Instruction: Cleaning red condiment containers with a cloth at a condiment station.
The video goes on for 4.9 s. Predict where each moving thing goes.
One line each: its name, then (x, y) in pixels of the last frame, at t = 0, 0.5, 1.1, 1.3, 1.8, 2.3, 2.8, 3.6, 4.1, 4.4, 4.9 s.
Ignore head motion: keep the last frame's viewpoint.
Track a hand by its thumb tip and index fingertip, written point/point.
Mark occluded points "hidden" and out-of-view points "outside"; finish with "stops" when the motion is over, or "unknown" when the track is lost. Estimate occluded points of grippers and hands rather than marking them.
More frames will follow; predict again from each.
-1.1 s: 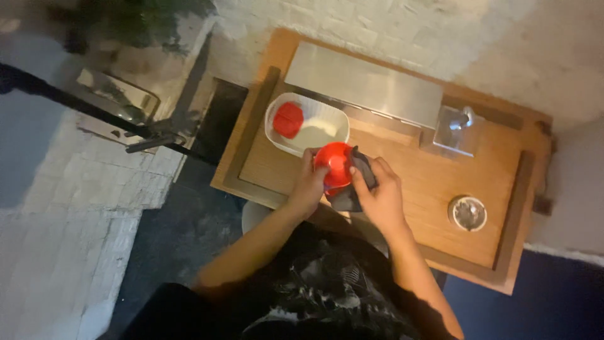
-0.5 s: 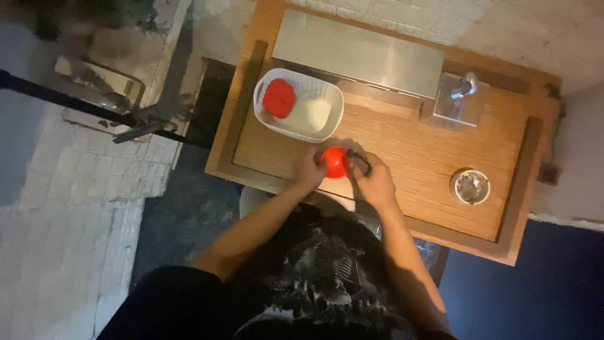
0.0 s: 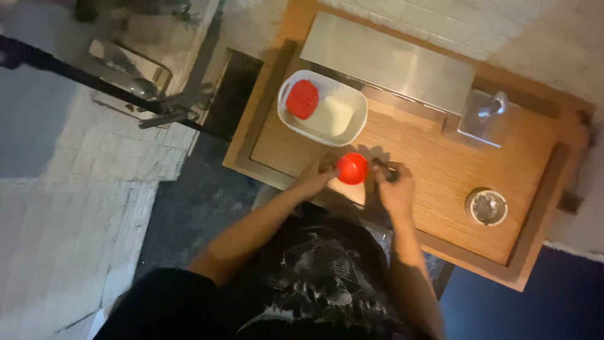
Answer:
round red bowl: (352, 168) (370, 175) stops
dark gray cloth: (385, 173) (419, 168) (412, 174) (393, 163) (336, 140) (342, 162) (356, 183) (400, 189) (425, 185) (440, 195) (410, 200)
red square lid: (302, 98) (302, 98) (319, 113) (325, 108) (303, 140) (318, 168) (361, 159) (411, 162) (412, 188) (415, 200) (387, 143)
left hand: (339, 173)/(335, 164) (319, 133)/(316, 121) (322, 113)/(322, 114) (328, 110)/(327, 106) (293, 119)/(336, 112) (310, 158)/(342, 142) (343, 139)/(361, 150) (389, 152)/(412, 157) (414, 173)/(425, 169) (434, 183)/(443, 178) (395, 153)/(392, 136)
right hand: (377, 170)/(387, 166) (419, 161)/(427, 154) (406, 161)/(417, 151) (393, 147)/(402, 141) (331, 134)/(339, 116) (333, 162)/(336, 143) (354, 183)/(361, 169) (399, 191)/(407, 178) (427, 188)/(426, 181) (451, 193)/(451, 187) (437, 189)/(435, 179)

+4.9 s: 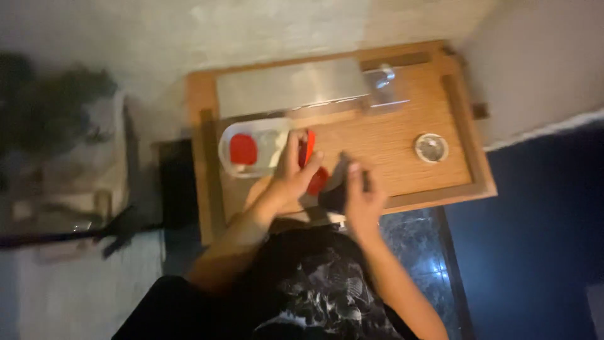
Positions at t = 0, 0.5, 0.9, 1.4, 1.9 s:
dark gray cloth: (340, 187) (348, 157) (338, 168) (339, 181) (406, 227)
red square lid: (308, 148) (251, 152) (244, 154) (244, 144) (244, 144)
left hand: (314, 154)/(306, 141) (255, 171)/(252, 145) (245, 168)/(243, 141) (331, 213)/(321, 174) (391, 223)/(403, 201)
right hand: (354, 168)/(351, 160) (367, 124)/(366, 121) (342, 134)/(344, 137) (347, 155)/(346, 155) (406, 230)/(428, 214)

